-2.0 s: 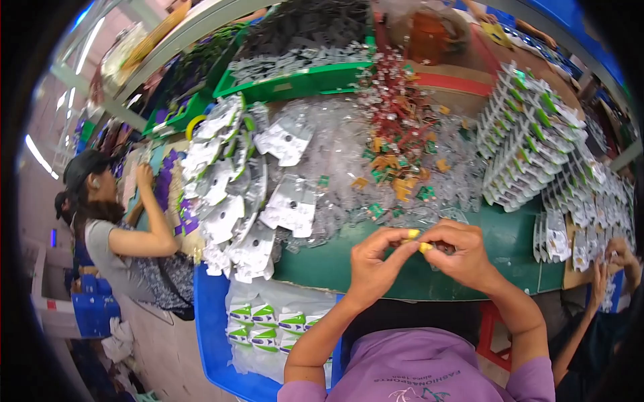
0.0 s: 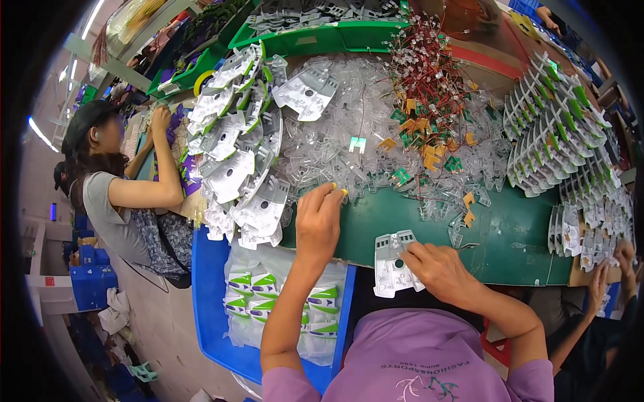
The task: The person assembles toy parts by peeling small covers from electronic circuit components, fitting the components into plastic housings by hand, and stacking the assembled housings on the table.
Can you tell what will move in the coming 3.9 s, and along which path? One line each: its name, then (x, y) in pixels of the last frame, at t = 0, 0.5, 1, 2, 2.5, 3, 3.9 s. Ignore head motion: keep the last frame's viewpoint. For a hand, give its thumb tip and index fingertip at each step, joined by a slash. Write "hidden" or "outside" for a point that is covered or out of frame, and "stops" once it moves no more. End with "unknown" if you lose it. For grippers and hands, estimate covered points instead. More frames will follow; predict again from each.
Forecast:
white and gray plastic housing: (396, 263) (405, 268) (410, 268) (418, 269) (419, 269) (418, 270) (570, 230)
clear plastic cover: hidden (361, 226) (371, 232) (407, 245) hidden hidden hidden
left hand: (341, 201)/(339, 191) (347, 214)/(341, 199) (370, 257)/(370, 246) (402, 267)/(409, 243) (403, 269)/(421, 238) (403, 268)/(417, 234) (418, 264)/(427, 251)
right hand: (419, 269)/(407, 256) (423, 271)/(416, 260) (430, 272)/(420, 260) (425, 286)/(431, 265) (436, 293)/(428, 281) (445, 294)/(445, 278) (579, 253)/(583, 249)

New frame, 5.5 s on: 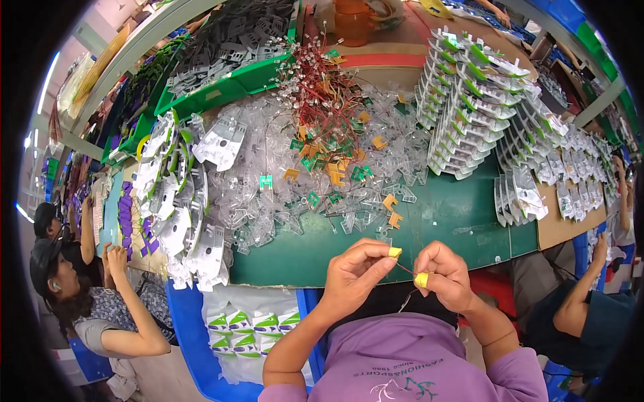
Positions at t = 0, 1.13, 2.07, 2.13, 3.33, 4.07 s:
white and gray plastic housing: (220, 143) (220, 143) (328, 271) (329, 271) (340, 280) (340, 279)
small circuit board with wired LED: (406, 273) hidden hidden hidden (404, 249) (373, 311)
left hand: (388, 263)/(393, 249) (255, 189)/(257, 169) (343, 298)/(338, 283) (343, 297)/(338, 283) (331, 284)/(338, 271) (339, 280)/(344, 254)
right hand: (419, 276)/(417, 267) (389, 241)/(389, 233) (349, 277)/(345, 270) (350, 276)/(346, 269) (358, 275)/(354, 268) (373, 293)/(361, 283)

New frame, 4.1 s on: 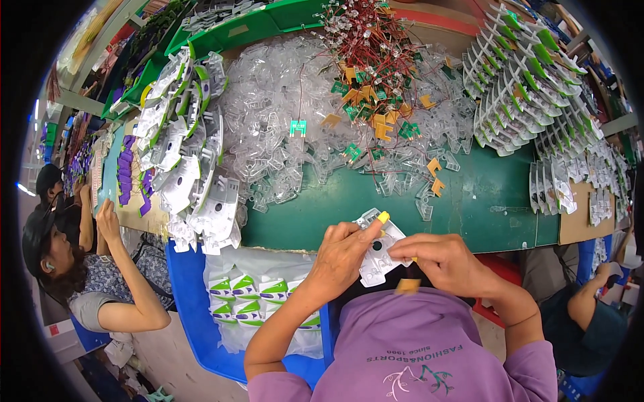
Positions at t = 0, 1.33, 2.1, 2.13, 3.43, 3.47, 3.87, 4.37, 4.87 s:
white and gray plastic housing: (380, 248) (572, 186) (579, 187) (579, 187) hidden hidden hidden hidden hidden
small circuit board with wired LED: (437, 187) (437, 187) hidden hidden (408, 233) (408, 233) (421, 203) (436, 166) (438, 191)
left hand: (367, 248)/(379, 219) (373, 241)/(381, 233) (377, 248)/(381, 243) (374, 249)/(379, 244) (397, 237)/(398, 227) (397, 237)/(398, 227) (403, 239)/(400, 222) (191, 92)/(188, 68) (183, 91)/(177, 80)
right hand: (409, 266)/(397, 253) (573, 206)/(577, 201) (404, 186)/(404, 179) (400, 186)/(401, 178) (421, 243)/(418, 230) (421, 243)/(418, 229) (415, 240)/(412, 233) (431, 202)/(432, 197) (432, 222)/(431, 219)

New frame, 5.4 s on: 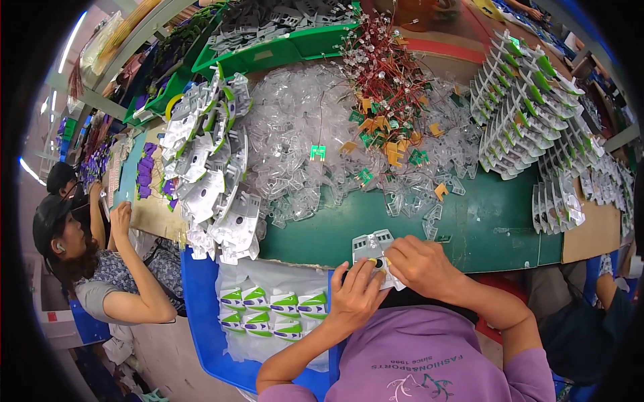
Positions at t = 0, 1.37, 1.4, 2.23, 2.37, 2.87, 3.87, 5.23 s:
white and gray plastic housing: (376, 257) (398, 270) (397, 269) (400, 271) (401, 270) (404, 272) (431, 260) hidden
small circuit board with wired LED: (443, 239) (456, 247) (455, 245) (456, 239) (457, 247) (398, 291) (429, 279) hidden
clear plastic cover: hidden (347, 233) (352, 234) (393, 252) hidden hidden hidden hidden
left hand: (383, 288)/(380, 274) (353, 251)/(346, 244) (355, 255)/(350, 248) (389, 273)/(394, 259) (389, 271)/(390, 245) (391, 272)/(405, 242) (336, 185)/(336, 175) (290, 342)/(290, 330)
right hand: (394, 267)/(395, 260) (417, 272)/(408, 261) (417, 271)/(409, 261) (419, 272)/(420, 259) (420, 283)/(419, 264) (423, 295)/(416, 284) (469, 273)/(473, 258) (428, 206)/(425, 197)

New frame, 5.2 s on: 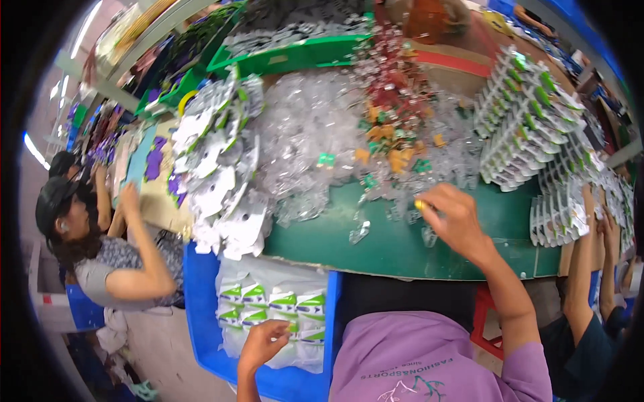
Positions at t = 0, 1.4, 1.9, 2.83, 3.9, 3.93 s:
white and gray plastic housing: hidden hidden hidden (244, 93) (393, 270) (395, 271)
small circuit board with wired LED: hidden (421, 252) hidden hidden (448, 252) (450, 252)
left hand: (287, 337)/(288, 326) (408, 253)/(408, 246) (404, 254)/(401, 235) (262, 121)/(256, 108) (361, 245)/(362, 228) (359, 245)/(363, 229)
right hand: (430, 211)/(427, 202) (435, 261)/(432, 249) (418, 257)/(415, 248) (432, 249)/(432, 243) (411, 276)/(405, 266) (412, 277)/(404, 265)

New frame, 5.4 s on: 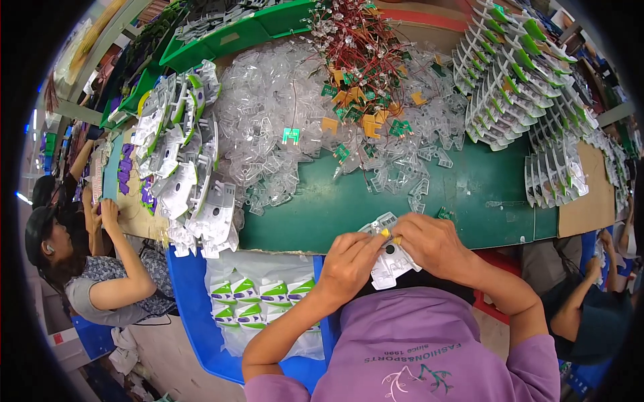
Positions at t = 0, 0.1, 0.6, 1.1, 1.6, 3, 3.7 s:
white and gray plastic housing: (389, 251) (388, 251) (390, 251) (390, 251) (473, 213) hidden hidden
small circuit board with wired LED: (444, 214) (445, 215) (418, 243) (388, 271) (468, 239) hidden hidden
small circuit board with wired LED: hidden hidden hidden hidden hidden (374, 127) (405, 132)
left hand: (377, 250)/(382, 237) (378, 252)/(381, 234) (373, 253)/(394, 219) (379, 249)/(388, 212) (350, 231)/(352, 212) (373, 235)/(375, 228) (377, 234)/(379, 228)
right hand: (403, 244)/(403, 237) (404, 250)/(405, 236) (417, 271)/(411, 261) (416, 273)/(411, 259) (505, 232)/(511, 220) (359, 190)/(356, 180) (456, 159)/(435, 149)

